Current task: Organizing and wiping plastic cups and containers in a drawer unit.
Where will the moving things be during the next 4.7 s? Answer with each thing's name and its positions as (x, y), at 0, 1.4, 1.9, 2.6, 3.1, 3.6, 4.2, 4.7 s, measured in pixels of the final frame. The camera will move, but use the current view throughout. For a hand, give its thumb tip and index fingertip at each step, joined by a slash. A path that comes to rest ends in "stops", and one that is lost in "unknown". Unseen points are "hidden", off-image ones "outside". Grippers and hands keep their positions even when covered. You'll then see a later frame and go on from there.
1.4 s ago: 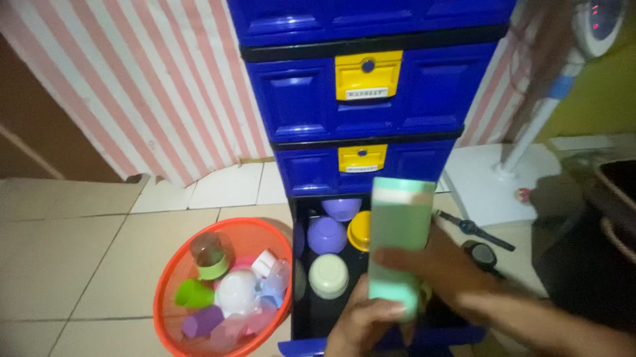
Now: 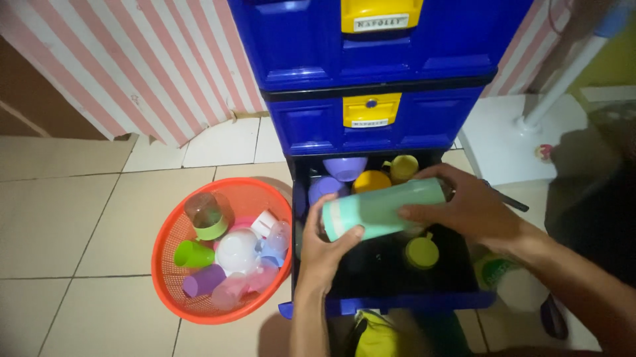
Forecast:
mint green tumbler: (384, 210) (362, 239) (358, 246) (367, 249) (364, 247) stops
beige plastic mug: hidden (396, 205) (382, 198) (382, 198) (378, 204) (393, 212) (405, 218) (405, 217)
lime green plastic mug: (421, 252) (421, 252) (408, 240) (401, 227) (404, 231) (407, 235) stops
left hand: (362, 231)/(338, 196) (379, 256)/(357, 236) (370, 265)/(356, 238) (377, 267)/(363, 239) (376, 263)/(360, 237) (372, 258)/(352, 233) (375, 262)/(354, 234) (373, 260)/(357, 238)
right hand: (399, 213)/(414, 185) (401, 223)/(407, 221) (414, 265)/(417, 264) (411, 238)/(405, 213) (397, 237)/(372, 218) (392, 241)/(390, 238) (414, 249)/(414, 248) (413, 264)/(416, 258)

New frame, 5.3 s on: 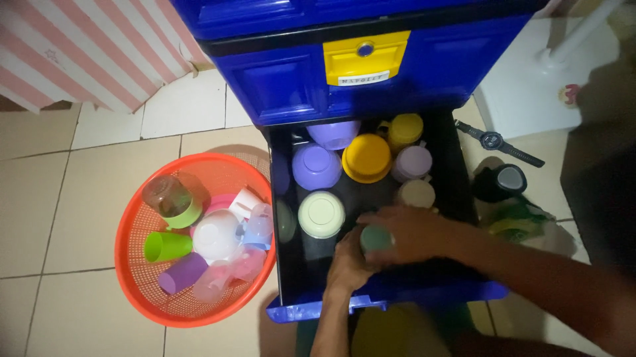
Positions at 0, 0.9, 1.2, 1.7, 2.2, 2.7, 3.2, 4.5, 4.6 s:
mint green tumbler: (376, 241) hidden hidden (370, 252) (369, 254) (338, 260) (309, 271) (315, 275) (315, 275)
left hand: (388, 262)/(371, 227) (373, 265)/(384, 251) (376, 271)/(386, 257) (348, 213)/(344, 200) (314, 139)/(308, 112) (270, 238)/(267, 201) (293, 234)/(288, 208) (209, 229)/(203, 220) (198, 233)/(192, 226)
right hand: (373, 261)/(358, 217) (405, 263)/(405, 257) (407, 268)/(405, 260) (392, 273)/(370, 239) (376, 275)/(361, 233) (339, 282)/(339, 240) (311, 296)/(315, 245) (376, 234)/(362, 222) (380, 236)/(365, 222)

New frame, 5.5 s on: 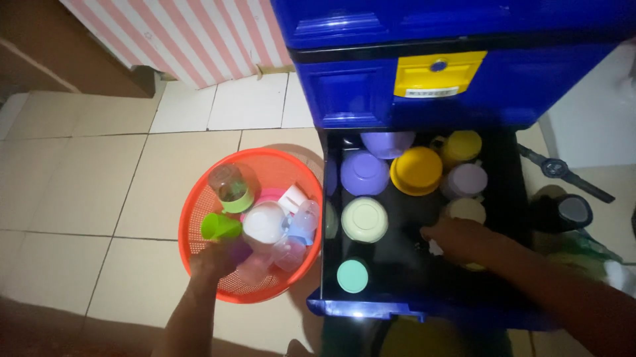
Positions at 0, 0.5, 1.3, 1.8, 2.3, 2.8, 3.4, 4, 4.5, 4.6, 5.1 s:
purple plastic cup: (237, 253) (268, 214) outside outside outside outside outside outside outside (493, 332) (513, 353)
white wiping tissue: (435, 247) (473, 213) (493, 212) (438, 265) (445, 246) (452, 227) (453, 221) (446, 244) (433, 234) (414, 254) (423, 246)
left hand: (241, 250)/(231, 240) (270, 198)/(253, 185) (449, 218)/(438, 174) (404, 211)/(453, 204) (388, 216)/(460, 210) (385, 222)/(460, 212) (410, 231)/(478, 222) (408, 221)/(458, 218) (398, 216)/(449, 222) (389, 215)/(428, 216) (393, 217)/(441, 214)
right hand: (444, 256)/(432, 243) (479, 229)/(470, 206) (510, 253)/(493, 213) (498, 299)/(455, 274) (496, 273)/(462, 252) (499, 254)/(467, 225) (496, 259)/(471, 225) (474, 290)/(457, 267) (475, 271)/(446, 238) (465, 279)/(426, 255) (471, 275)/(438, 250)

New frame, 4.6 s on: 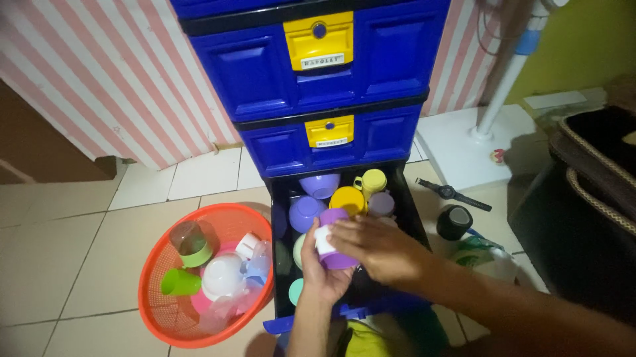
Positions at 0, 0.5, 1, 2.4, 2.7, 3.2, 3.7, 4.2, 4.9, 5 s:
purple plastic cup: (337, 239) (339, 241) (349, 241) (356, 239) (342, 228) (342, 232) (342, 235) (341, 234) (354, 238) (350, 243)
white wiping tissue: (324, 240) (325, 229) (333, 223) (348, 205) (332, 242) (332, 241) (329, 246) (334, 238) (346, 205) (341, 214)
left hand: (311, 223)/(338, 221) (311, 222)/(344, 216) (322, 224)/(355, 223) (327, 221)/(359, 213) (316, 218)/(345, 212) (314, 220)/(348, 212) (317, 222)/(350, 216) (317, 220)/(346, 213) (327, 221)/(358, 215) (327, 222)/(355, 217)
right hand: (361, 252)/(330, 238) (360, 246)/(332, 228) (353, 233)/(338, 219) (380, 227)/(357, 204) (374, 256)/(342, 246) (371, 255)/(339, 242) (370, 259)/(336, 249) (372, 257)/(344, 244) (382, 226)/(355, 206) (382, 235)/(348, 219)

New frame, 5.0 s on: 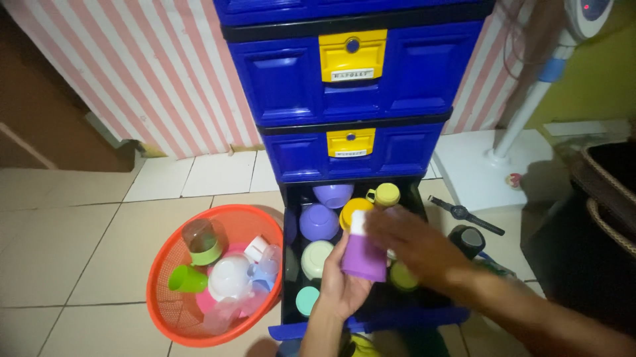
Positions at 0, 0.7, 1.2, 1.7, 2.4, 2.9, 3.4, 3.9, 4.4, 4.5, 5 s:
purple plastic cup: (365, 252) (346, 233) (389, 229) (387, 236) (363, 245) (353, 218) (391, 226) (394, 249) (369, 216) (356, 214) (396, 221)
white wiping tissue: (359, 222) (362, 226) hidden hidden (363, 227) (376, 201) (379, 197) (386, 222) (354, 231) (353, 227) (378, 194)
left hand: (343, 229)/(371, 227) (322, 226)/(348, 216) (352, 234)/(358, 222) (351, 228)/(368, 217) (339, 224)/(363, 218) (353, 236)/(366, 211) (373, 246)/(387, 231) (372, 237)/(392, 232) (324, 224)/(362, 210) (321, 224)/(357, 204) (345, 230)/(376, 216)
right hand: (398, 247)/(366, 228) (372, 252)/(365, 227) (375, 234)/(390, 211) (377, 248)/(380, 218) (379, 260)/(366, 221) (377, 236)/(380, 208) (384, 232)/(378, 217) (393, 277)/(381, 219) (391, 265)/(360, 229) (388, 274)/(359, 229) (382, 249)/(381, 222)

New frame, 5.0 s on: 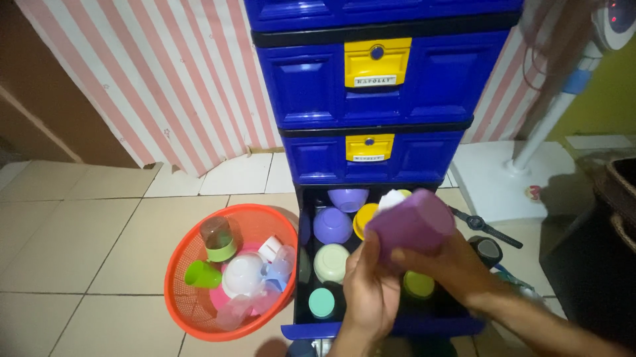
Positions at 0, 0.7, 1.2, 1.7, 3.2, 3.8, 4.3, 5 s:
purple plastic cup: (409, 227) (395, 258) (358, 217) (396, 235) (393, 261) (375, 221) (342, 237) (405, 271)
white wiping tissue: (392, 200) (378, 238) (378, 223) hidden (365, 243) (351, 259) (378, 261) (403, 250)
left hand: (360, 235)/(391, 221) (336, 231)/(403, 221) (321, 229)/(360, 198) (367, 241)/(390, 229) (323, 235)/(399, 226) (308, 235)/(365, 218) (327, 238)/(348, 218) (368, 231)/(397, 252)
right hand: (396, 254)/(394, 228) (405, 263)/(382, 225) (389, 294)/(394, 223) (405, 242)/(386, 239) (406, 261)/(371, 239) (393, 280)/(364, 258) (412, 264)/(378, 229) (425, 255)/(401, 234)

